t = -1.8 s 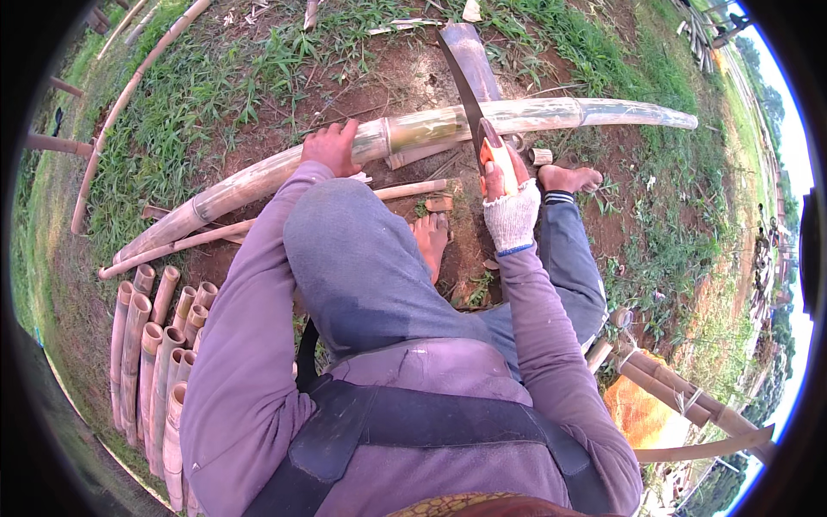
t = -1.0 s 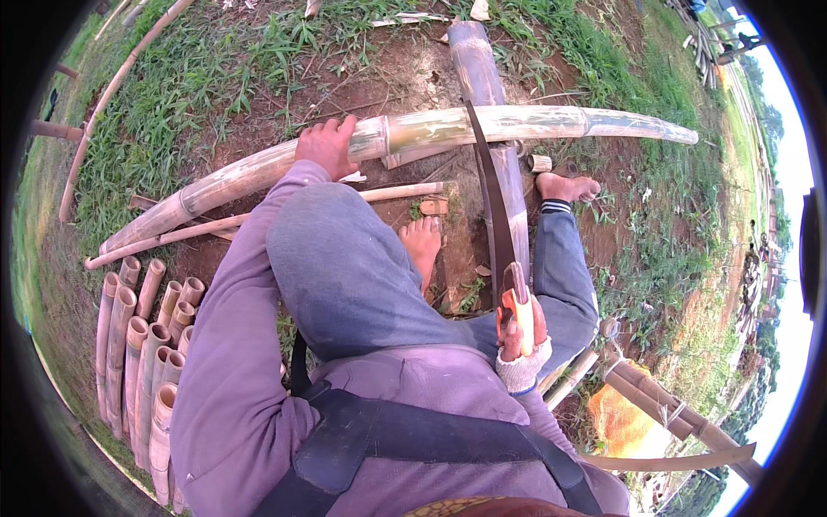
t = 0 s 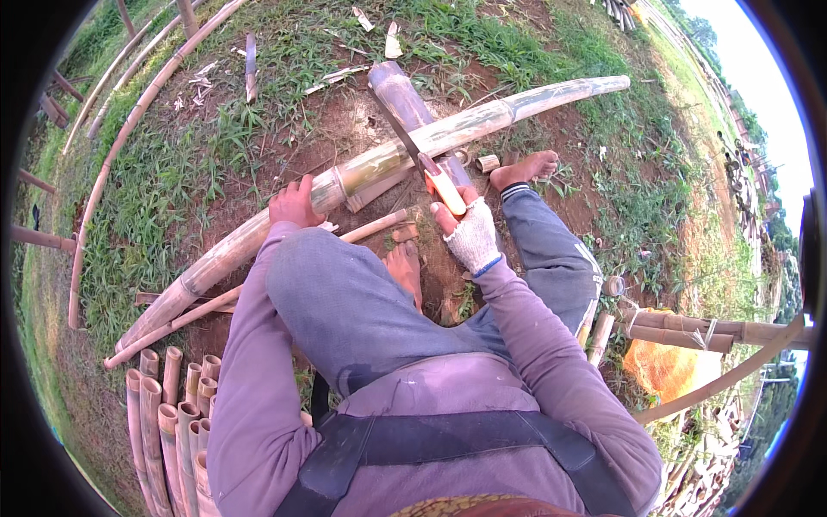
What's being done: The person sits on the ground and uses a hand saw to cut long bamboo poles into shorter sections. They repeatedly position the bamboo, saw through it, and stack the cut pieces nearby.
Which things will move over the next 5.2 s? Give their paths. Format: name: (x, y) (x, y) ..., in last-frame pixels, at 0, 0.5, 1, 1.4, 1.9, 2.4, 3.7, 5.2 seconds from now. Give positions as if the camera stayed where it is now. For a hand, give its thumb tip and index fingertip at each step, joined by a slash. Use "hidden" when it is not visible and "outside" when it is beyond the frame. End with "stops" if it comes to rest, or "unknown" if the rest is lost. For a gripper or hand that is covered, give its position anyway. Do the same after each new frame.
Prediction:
hand saw with orange handle: (416, 153) (433, 154) (424, 141) (463, 225) (468, 237) (464, 237) (433, 159) (464, 235)
right hand: (434, 206)/(450, 194) (430, 178)/(447, 165) (436, 164)/(442, 156) (498, 273)/(504, 246) (502, 292)/(504, 268) (494, 283)/(499, 255) (452, 193)/(459, 176) (488, 276)/(493, 274)

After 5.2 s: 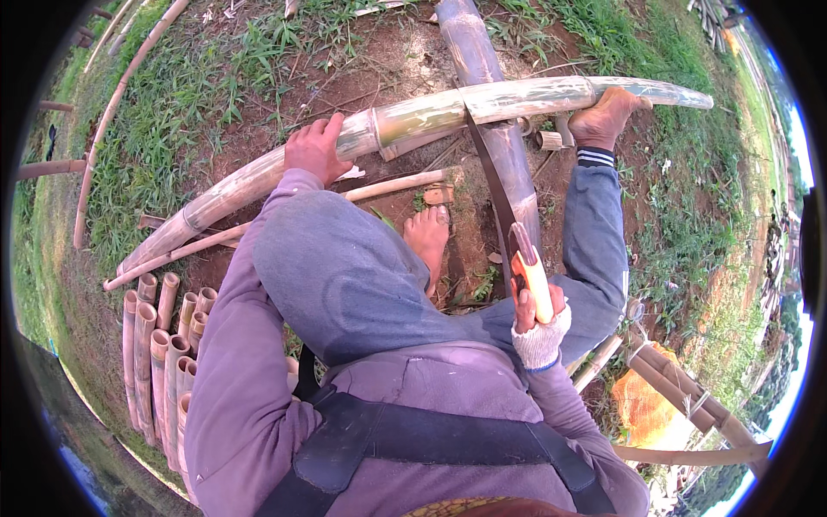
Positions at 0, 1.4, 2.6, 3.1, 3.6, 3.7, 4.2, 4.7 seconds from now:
hand saw with orange handle: (507, 222) (489, 127) (508, 233) (506, 208) (500, 222) (489, 180) (479, 146) (478, 183)
thick bamboo pole: (274, 168) (277, 160) (266, 173) (268, 167) (264, 170) (265, 168) (273, 166) (262, 126)
left hand: (346, 162)/(339, 116) (352, 154)/(347, 107) (339, 165)/(333, 117) (335, 159)/(330, 110) (327, 160)/(323, 112) (330, 158)/(326, 110) (333, 158)/(328, 111) (327, 117)/(316, 72)
right hand: (520, 278)/(526, 277) (494, 172)/(507, 171) (509, 294)/(517, 290) (506, 268)/(517, 265) (503, 280)/(513, 275) (496, 245)/(504, 244) (484, 207)/(493, 209) (477, 263)/(494, 242)

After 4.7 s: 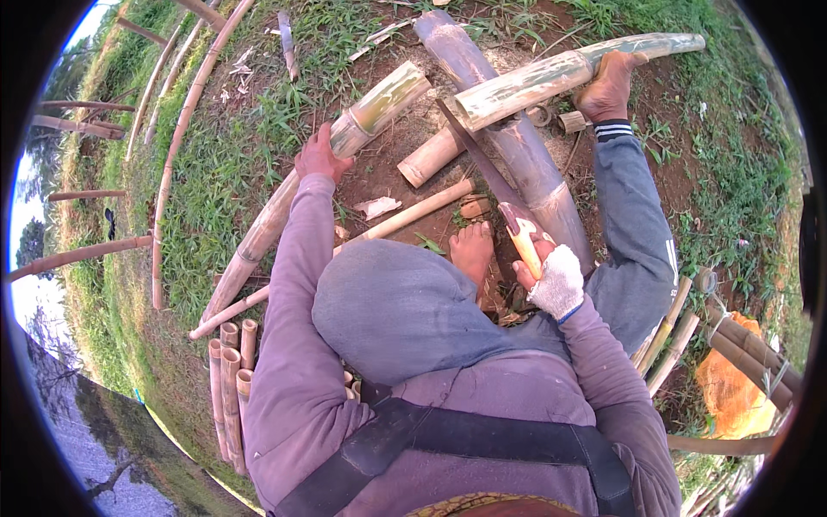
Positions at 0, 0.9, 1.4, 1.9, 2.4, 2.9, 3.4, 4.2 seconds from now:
hand saw with orange handle: (498, 187) (497, 207) (509, 176) (499, 162) stops
thick bamboo pole: (292, 189) (294, 189) (289, 197) (284, 206) (236, 288) (241, 417) (234, 410) hidden
left hand: (351, 163)/(328, 128) (457, 147)/(427, 110) (299, 170)/(318, 198) (280, 193)/(290, 190) (249, 235)/(262, 203) (228, 356)/(236, 338) (278, 274)/(217, 263) (219, 332)/(194, 319)
right hand: (517, 267)/(530, 242) (510, 297)/(521, 273) (532, 283)/(526, 271) (503, 133)/(508, 89) outside (275, 150)/(294, 137) (242, 209)/(247, 159) (557, 193)/(563, 170)

